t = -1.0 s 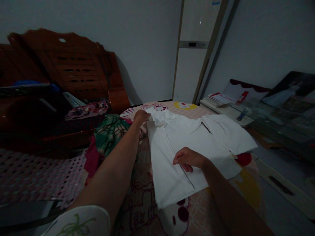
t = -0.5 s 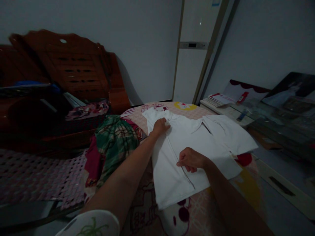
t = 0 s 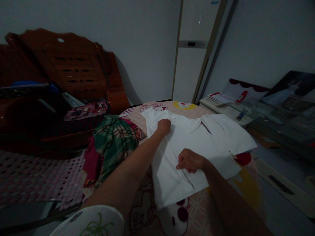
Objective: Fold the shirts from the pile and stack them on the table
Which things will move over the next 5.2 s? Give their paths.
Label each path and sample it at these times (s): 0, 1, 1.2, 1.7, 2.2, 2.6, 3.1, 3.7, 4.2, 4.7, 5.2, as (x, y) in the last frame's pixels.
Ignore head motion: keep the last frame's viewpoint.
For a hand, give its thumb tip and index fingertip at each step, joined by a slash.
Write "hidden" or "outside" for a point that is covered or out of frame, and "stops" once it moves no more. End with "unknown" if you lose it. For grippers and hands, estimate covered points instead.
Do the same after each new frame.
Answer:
white short-sleeved shirt: (186, 146) (186, 147) (186, 147) (187, 147) (188, 151) (189, 152) (189, 151) (178, 152) (178, 152) (176, 154) (176, 154)
left hand: (169, 128)/(168, 125) (162, 125)/(163, 123) (163, 120)/(164, 119) (163, 124)/(163, 120) (149, 130)/(147, 122) (150, 130)/(150, 125) (150, 131)/(151, 124) (141, 132)/(145, 124) (166, 134)/(165, 125) (168, 137)/(167, 129) (168, 138)/(168, 130)
right hand: (177, 169)/(183, 168) (180, 175)/(185, 173) (182, 175)/(186, 173) (178, 176)/(181, 171) (162, 200)/(163, 193) (149, 197)/(156, 195) (157, 199)/(154, 198) (137, 202)/(131, 201) (148, 175)/(147, 177) (192, 139)/(189, 139) (186, 121)/(184, 123)

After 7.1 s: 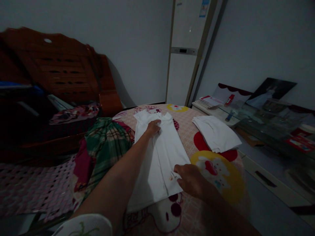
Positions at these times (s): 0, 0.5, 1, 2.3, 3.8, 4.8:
left hand: (158, 129)/(160, 122) (149, 122)/(150, 117) (140, 134)/(142, 131) (158, 131)/(160, 126) (158, 129)/(160, 125) (150, 137)/(151, 135)
right hand: (181, 181)/(175, 176) (177, 164)/(178, 168) (178, 154)/(178, 155) (180, 129)/(178, 132) (172, 149)/(173, 151) (162, 181)/(163, 180)

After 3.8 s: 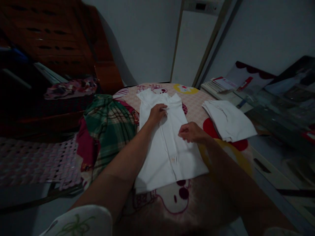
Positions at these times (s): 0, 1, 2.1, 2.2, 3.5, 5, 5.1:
white short-sleeved shirt: (166, 136) (164, 135) (165, 138) (166, 138) (167, 121) (173, 140) (173, 141)
left hand: (165, 112)/(167, 107) (156, 120)/(156, 118) (170, 175)/(163, 170) (169, 182)/(164, 172) (153, 124)/(159, 116) (164, 113)/(167, 113) (166, 112)/(167, 116)
right hand: (180, 135)/(181, 137) (170, 166)/(171, 165) (188, 182)/(184, 169) (189, 181)/(184, 170) (188, 119)/(182, 113) (189, 108)/(188, 106) (188, 108)/(187, 105)

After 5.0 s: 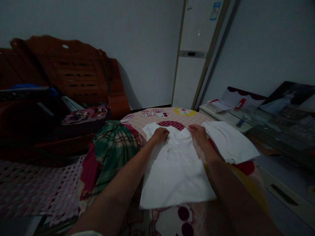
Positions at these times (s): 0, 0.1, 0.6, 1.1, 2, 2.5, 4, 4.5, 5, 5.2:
left hand: (166, 134)/(169, 135) (168, 133)/(168, 137) (172, 134)/(170, 137) (168, 131)/(171, 131) (168, 137)/(174, 135) (165, 132)/(165, 134) (151, 128)/(152, 127) (151, 124)/(153, 122) (151, 127)/(153, 126) (146, 125)/(147, 123)
right hand: (189, 130)/(188, 128) (188, 129)/(187, 126) (188, 134)/(185, 131) (188, 138)/(185, 140) (183, 136)/(180, 136) (192, 130)/(193, 126) (187, 127)/(188, 128) (188, 123)/(187, 122) (187, 126)/(188, 122) (185, 131)/(183, 130)

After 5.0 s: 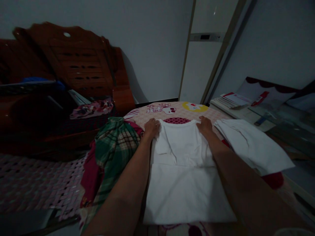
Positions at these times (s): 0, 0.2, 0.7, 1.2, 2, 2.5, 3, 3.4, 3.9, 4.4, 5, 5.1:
left hand: (158, 125)/(159, 123) (152, 121)/(153, 119) (157, 131)/(157, 129) (170, 122)/(171, 118) (184, 132)/(184, 135) (184, 137)/(183, 139) (153, 125)/(157, 123) (155, 127)/(158, 124) (156, 125)/(159, 120) (162, 127)/(165, 124) (181, 140)/(186, 139) (181, 141)/(186, 139)
right hand: (198, 123)/(199, 119) (196, 130)/(193, 129) (187, 141)/(183, 141) (184, 140)/(180, 133) (182, 145)/(179, 142) (181, 147)/(178, 146) (184, 137)/(184, 140) (186, 140)/(184, 140) (190, 137)/(186, 135) (187, 141)/(184, 143) (182, 156)/(180, 156) (180, 157)/(179, 157)

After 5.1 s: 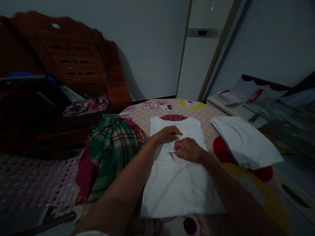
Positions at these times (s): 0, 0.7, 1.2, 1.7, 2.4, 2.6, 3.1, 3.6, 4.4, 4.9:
right hand: (176, 153)/(175, 153) (173, 152)/(172, 152) (173, 150)/(175, 153) (177, 154)/(170, 154) (173, 154)/(169, 156) (171, 158)/(166, 161) (170, 156)/(168, 159) (196, 135)/(194, 136) (205, 144)/(210, 148) unknown

